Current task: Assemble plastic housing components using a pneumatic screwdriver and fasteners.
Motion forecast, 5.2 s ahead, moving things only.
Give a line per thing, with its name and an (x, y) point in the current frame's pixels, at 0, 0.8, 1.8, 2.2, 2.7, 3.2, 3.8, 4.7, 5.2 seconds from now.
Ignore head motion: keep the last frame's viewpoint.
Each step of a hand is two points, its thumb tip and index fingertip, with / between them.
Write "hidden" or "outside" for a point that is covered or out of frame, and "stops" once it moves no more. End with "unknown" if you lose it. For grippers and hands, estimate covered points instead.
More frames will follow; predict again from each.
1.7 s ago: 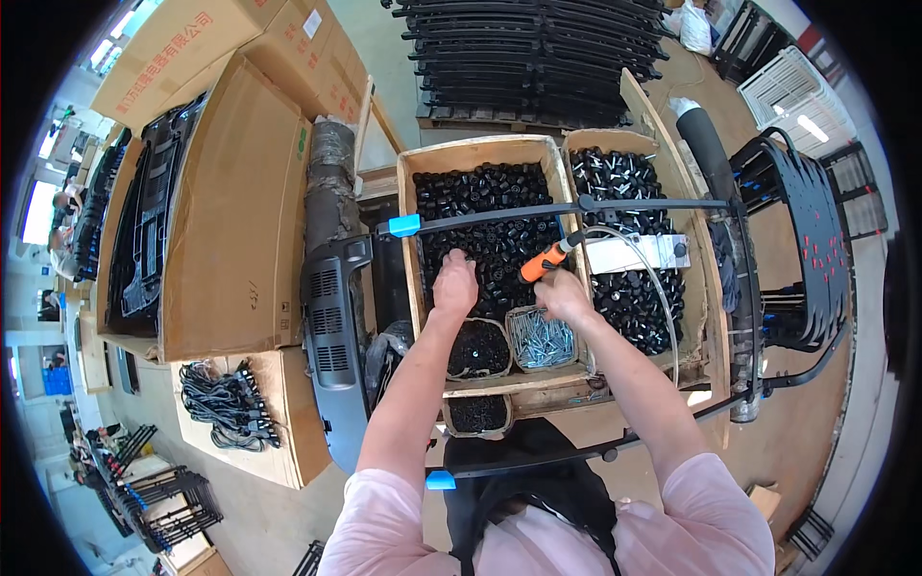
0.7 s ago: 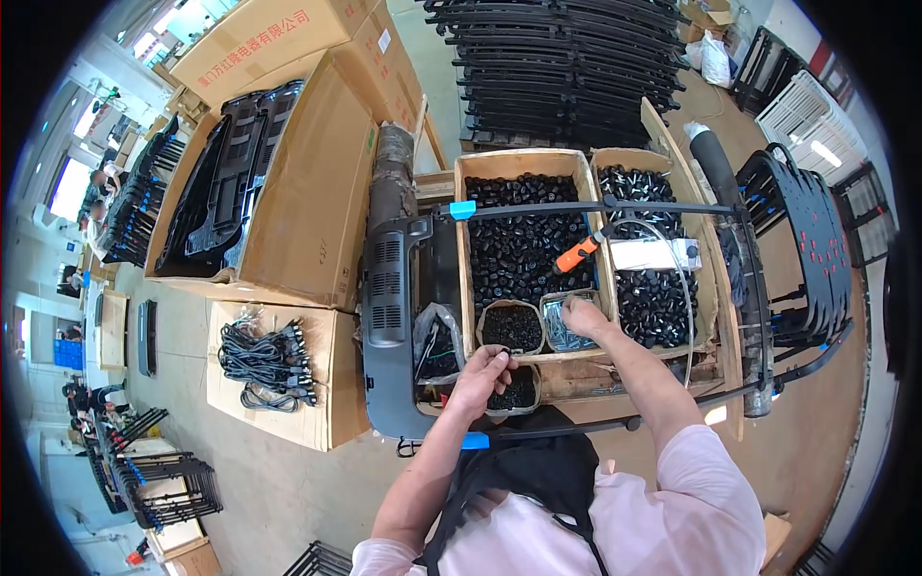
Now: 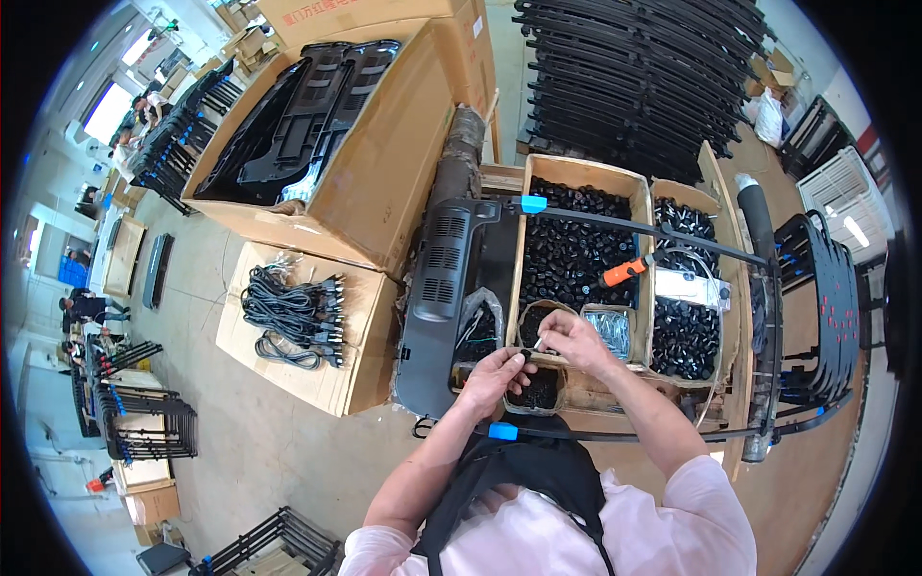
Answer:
small black plastic cap: (523, 353) (461, 357) hidden hidden hidden hidden hidden hidden hidden
small black plastic cap: hidden hidden (415, 375) (423, 363) (440, 351) (433, 327) hidden hidden hidden
silver screw: (539, 341) hidden hidden (430, 342) (435, 345) hidden hidden hidden hidden
left hand: (520, 356)/(529, 355) (459, 360)/(472, 368) (407, 378)/(421, 373) (413, 365)/(428, 361) (433, 352)/(448, 354) (429, 326)/(445, 329) (431, 342)/(454, 342) (469, 351)/(488, 353) (527, 335)/(539, 340)
right hand: (545, 336)/(544, 336) (465, 367)/(462, 350) (441, 344)/(422, 335) (425, 329)/(417, 318) (432, 332)/(423, 324) (438, 336)/(432, 317) (431, 252)/(428, 239) (566, 337)/(567, 330) (554, 339)/(556, 336)

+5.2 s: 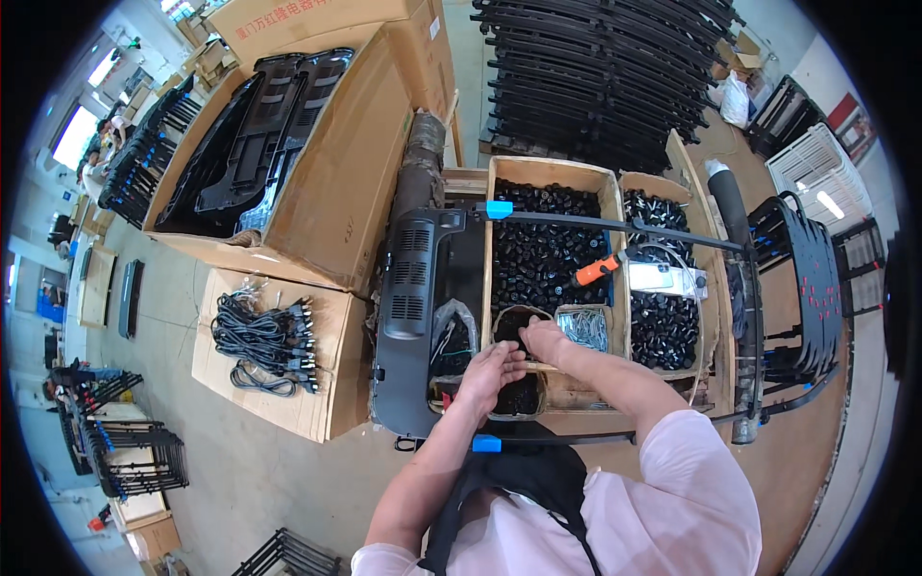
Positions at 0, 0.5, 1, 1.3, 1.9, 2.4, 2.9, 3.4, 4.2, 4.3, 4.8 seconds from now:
orange pneumatic screwdriver: (596, 269) (596, 269) (596, 269) (592, 264) (578, 261) (493, 291) (460, 286) (410, 227) (386, 215) (381, 218) (410, 274)
handful of small black screws: hidden (517, 335) (529, 331) (528, 344) (498, 349) (450, 317) (438, 314) (449, 328) (432, 317) (430, 316) (419, 310)
left hand: (503, 344)/(515, 347) (507, 314)/(518, 318) (521, 314)/(534, 317) (524, 324)/(536, 329) (488, 324)/(502, 324) (431, 291)/(450, 295) (422, 284)/(439, 288) (436, 306)/(451, 300) (425, 315)/(436, 314) (418, 308)/(429, 307) (400, 289)/(413, 288)
right hand: (530, 342)/(532, 340) (532, 336)/(532, 330) (581, 298)/(587, 290) (577, 267)/(587, 264) (562, 268)/(570, 251) (486, 300)/(493, 259) (457, 298)/(464, 257) (403, 237)/(410, 207) (383, 235)/(383, 213) (379, 236)/(381, 210) (406, 282)/(415, 245)

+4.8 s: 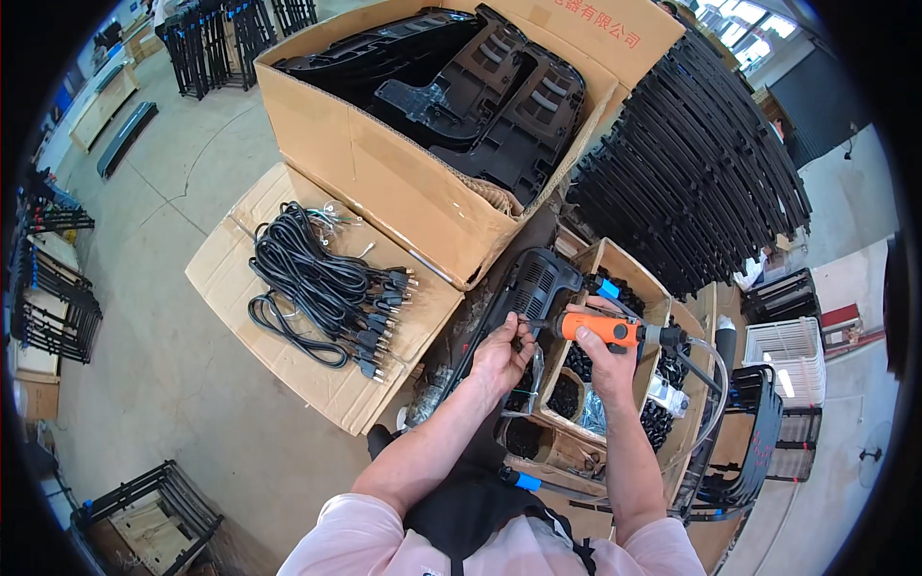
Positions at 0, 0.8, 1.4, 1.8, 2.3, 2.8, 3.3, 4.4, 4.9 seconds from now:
orange pneumatic screwdriver: (601, 330) (580, 303) (552, 273) (581, 305) (581, 402) (549, 396) (522, 389) (553, 435) (550, 425)
handful of small black screws: (517, 341) (525, 351) (512, 371) (503, 385) (491, 404) hidden hidden (473, 426) (472, 424)
left hand: (508, 313)/(521, 319) (516, 327)/(533, 328) (528, 371)/(542, 369) (500, 377)/(516, 376) (480, 374)/(499, 375) (495, 407)/(511, 405) (488, 417)/(502, 419) (465, 405)/(481, 403) (465, 403)/(481, 397)
right hand: (582, 330)/(593, 300) (561, 304)/(575, 279) (531, 283)/(537, 268) (558, 312)/(569, 281) (562, 403)/(572, 367) (530, 398)/(541, 362) (504, 392)/(513, 358) (536, 436)/(546, 398) (535, 427)/(545, 391)

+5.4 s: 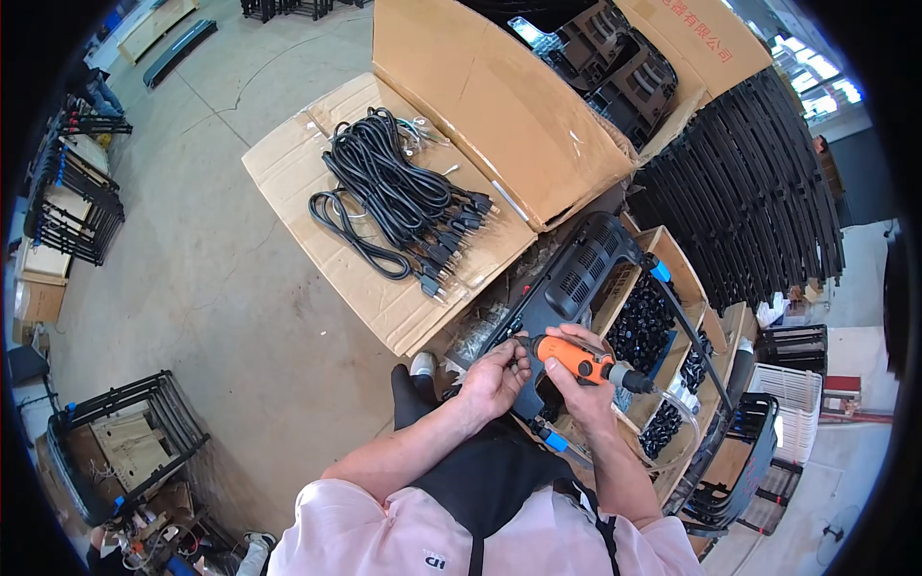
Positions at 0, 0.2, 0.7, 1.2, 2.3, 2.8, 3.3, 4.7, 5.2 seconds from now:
orange pneumatic screwdriver: (575, 360) (561, 357) (643, 398) (627, 552) (581, 431) stops
black metal frame with vented plastic housing: (563, 292) (563, 292) (563, 292) (563, 292) (539, 297) (538, 294) (329, 278) (305, 268) (305, 268)
left hand: (508, 341)/(524, 337) (516, 352)/(532, 349) (542, 370)/(556, 376) (627, 369)/(621, 359) (543, 423)/(536, 429) (553, 419)/(551, 424) (402, 444)/(416, 429) (293, 326)/(288, 328) (467, 428)/(461, 419)
right hand: (552, 363)/(566, 329) (537, 361)/(543, 336) (599, 403)/(622, 370) (616, 552)/(623, 543) (685, 379)/(685, 369) (688, 299)/(686, 312) (818, 450)/(816, 421) (423, 410)/(429, 403) (484, 471)/(486, 464)

